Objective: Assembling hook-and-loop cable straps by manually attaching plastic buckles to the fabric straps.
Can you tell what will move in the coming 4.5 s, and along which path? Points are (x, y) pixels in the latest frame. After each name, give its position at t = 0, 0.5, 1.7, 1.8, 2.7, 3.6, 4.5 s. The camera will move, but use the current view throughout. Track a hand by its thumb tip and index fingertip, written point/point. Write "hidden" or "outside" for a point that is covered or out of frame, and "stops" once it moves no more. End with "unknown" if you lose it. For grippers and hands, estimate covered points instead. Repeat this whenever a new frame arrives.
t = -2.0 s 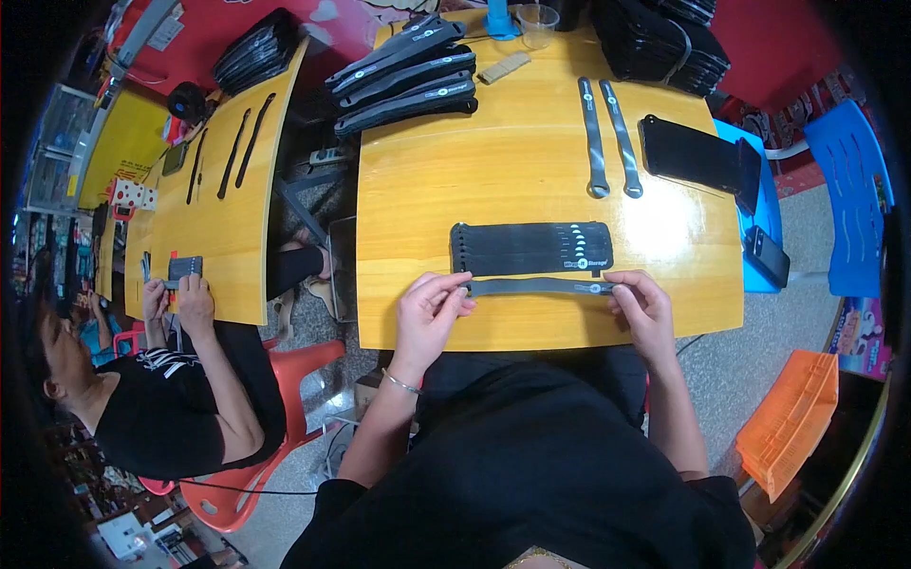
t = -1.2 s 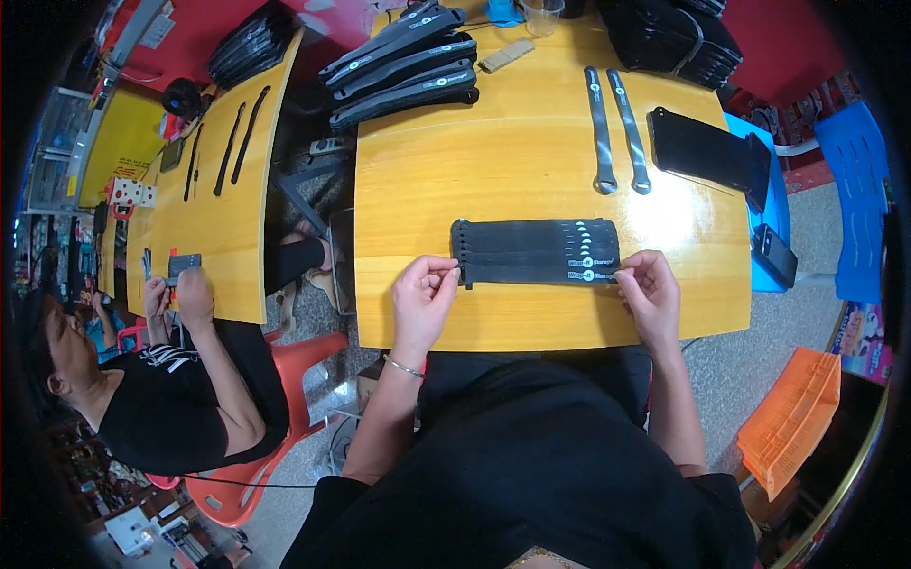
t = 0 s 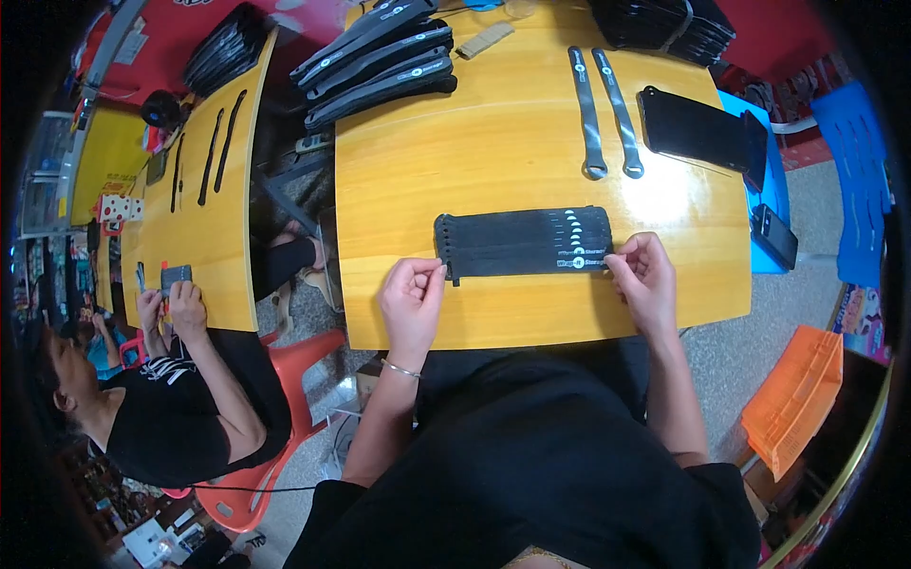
left hand: (444, 268)/(441, 265) (444, 267)/(441, 264) (445, 268)/(450, 260) (445, 269)/(453, 259) (445, 276)/(457, 262) (458, 297)/(455, 283) (513, 319)/(505, 257)
right hand: (613, 255)/(626, 250) (613, 251)/(627, 250) (609, 249)/(625, 247) (608, 249)/(624, 248) (608, 249)/(624, 246) (614, 271)/(615, 258) (570, 308)/(589, 259)

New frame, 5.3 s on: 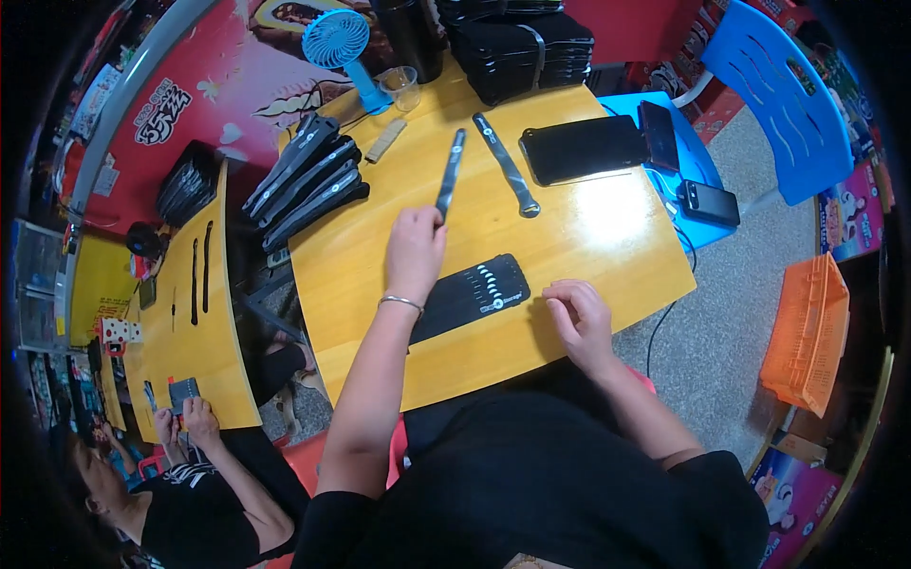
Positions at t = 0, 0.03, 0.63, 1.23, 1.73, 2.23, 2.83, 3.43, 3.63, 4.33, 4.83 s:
grey hook-and-loop strap: (450, 176) (437, 183) (526, 329) (467, 341) (458, 329) stops
left hand: (453, 228)/(443, 217) (443, 230)/(432, 216) (458, 350)/(462, 339) (413, 359)/(411, 349) (399, 348)/(396, 345) stops
right hand: (556, 298)/(556, 292) (555, 298)/(555, 292) (513, 341)/(487, 322) (544, 311)/(534, 305) (539, 299)/(535, 294) (539, 290)/(541, 282) stops

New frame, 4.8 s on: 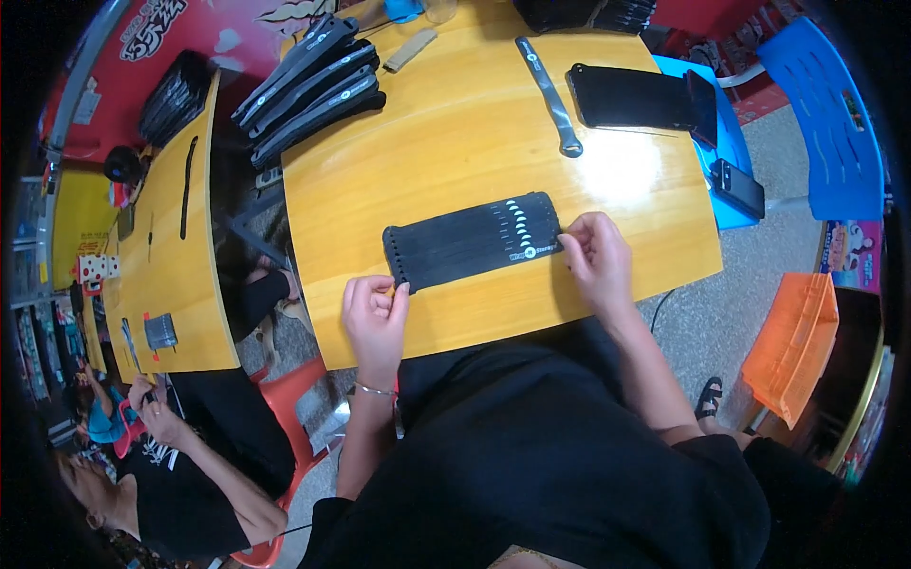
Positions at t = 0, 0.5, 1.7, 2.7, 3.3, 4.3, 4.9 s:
grey hook-and-loop strap: (481, 265) (481, 265) (455, 274) (455, 274) hidden hidden hidden
grey hook-and-loop strap: (551, 95) (551, 95) (568, 233) (484, 283) (483, 276) stops
left hand: (406, 288)/(397, 284) (489, 315)/(469, 256) (475, 292)/(468, 267) (407, 293)/(404, 287) stops
right hand: (567, 243)/(578, 227) (514, 318)/(540, 247) (493, 277)/(491, 265) (570, 262)/(570, 252) (568, 250)/(571, 243) (566, 248)/(573, 240) (563, 245)/(575, 235)

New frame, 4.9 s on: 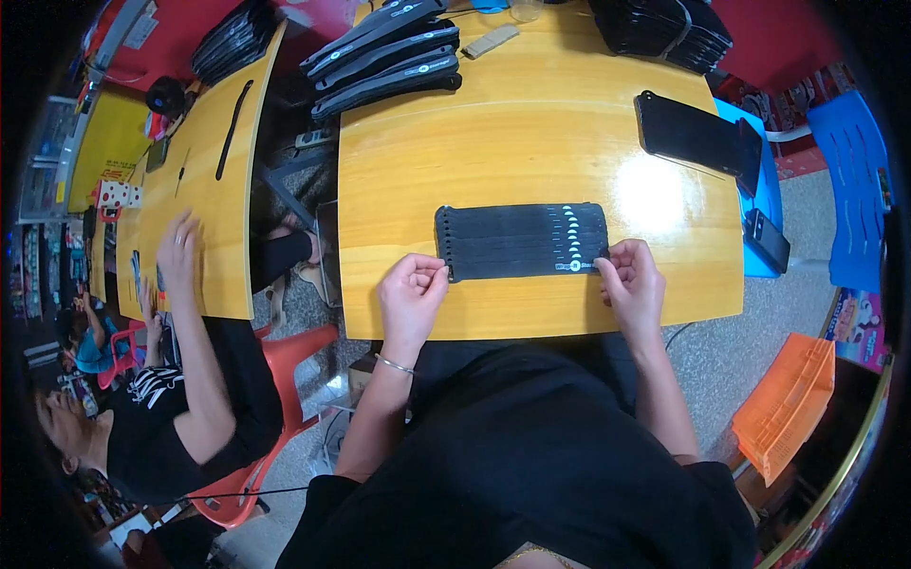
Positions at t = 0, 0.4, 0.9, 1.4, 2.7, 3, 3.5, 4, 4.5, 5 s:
left hand: (447, 269)/(444, 264) (447, 267)/(443, 264) (448, 266)/(444, 263) (448, 267)/(444, 265) (531, 296)/(518, 244) (532, 300)/(517, 242) (509, 253)/(500, 200) (530, 255)/(527, 197) (520, 254)/(503, 194) unknown
right hand: (604, 257)/(617, 250) (603, 256)/(618, 250) (603, 256)/(618, 247) (602, 257)/(619, 248) (545, 301)/(552, 247) (569, 308)/(588, 251) (578, 313)/(599, 253) (564, 254)/(585, 195) (607, 219)/(622, 191) (591, 206)/(610, 213)

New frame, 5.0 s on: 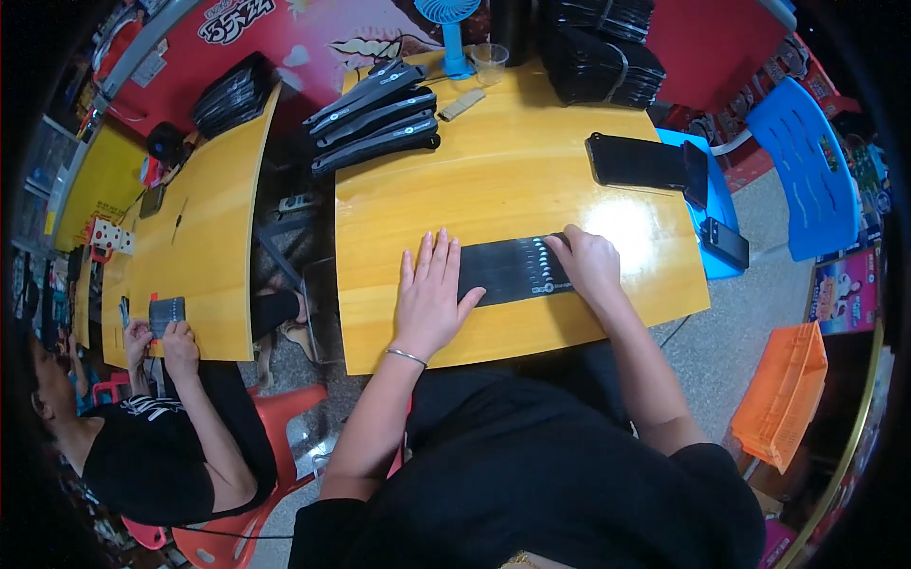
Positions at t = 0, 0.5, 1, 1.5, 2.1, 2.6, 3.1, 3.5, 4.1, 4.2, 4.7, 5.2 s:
row of overlapping grey straps: (501, 270) (491, 271) (519, 330) (485, 246) (476, 178) (492, 142) (492, 143) (494, 144) stops
small brown cardboard piece: (461, 104) (461, 104) (461, 104) (461, 104) (483, 124) (481, 149) (478, 162) stops
right hand: (559, 237)/(576, 241) (532, 251)/(556, 251) (572, 363)/(608, 356) (541, 127)/(536, 112) (504, 118)/(504, 109) (488, 143)/(491, 129) (481, 157)/(486, 143) (482, 160)/(488, 139) (483, 157)/(483, 128) (484, 156)/(482, 130) (488, 155)/(474, 136) (487, 158)/(474, 136)

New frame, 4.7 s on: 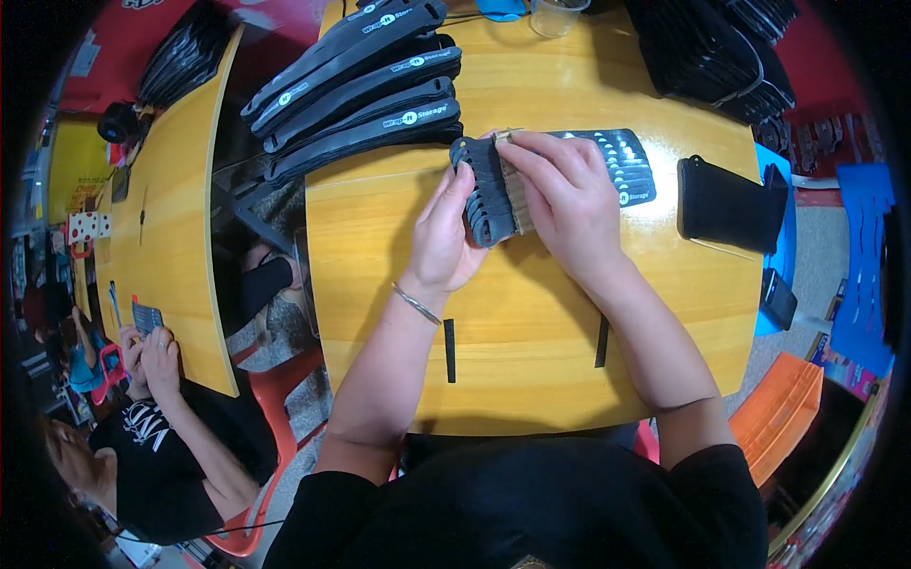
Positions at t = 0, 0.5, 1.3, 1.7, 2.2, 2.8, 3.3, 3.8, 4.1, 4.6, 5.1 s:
row of overlapping grey straps: (555, 176) (558, 179) (559, 184) (567, 199) (570, 199) (571, 214) stops
small brown cardboard piece: (515, 188) (516, 191) (512, 192) (532, 203) (444, 279) (467, 264) (466, 261) (463, 256) stops
left hand: (466, 157)/(499, 131) (465, 156)/(502, 131) (470, 163)/(501, 150) (486, 183)/(491, 157) (484, 280)/(460, 222) (488, 288)/(465, 222) (490, 279)/(466, 207) (493, 279)/(455, 196) (492, 277)/(455, 194) unknown
right hand: (534, 170)/(516, 142) (532, 176)/(515, 140) (531, 178)/(519, 138) (541, 189)/(532, 126) (518, 232)/(500, 179) (507, 255)/(485, 202) (510, 250)/(485, 199) (511, 250)/(492, 186) unknown

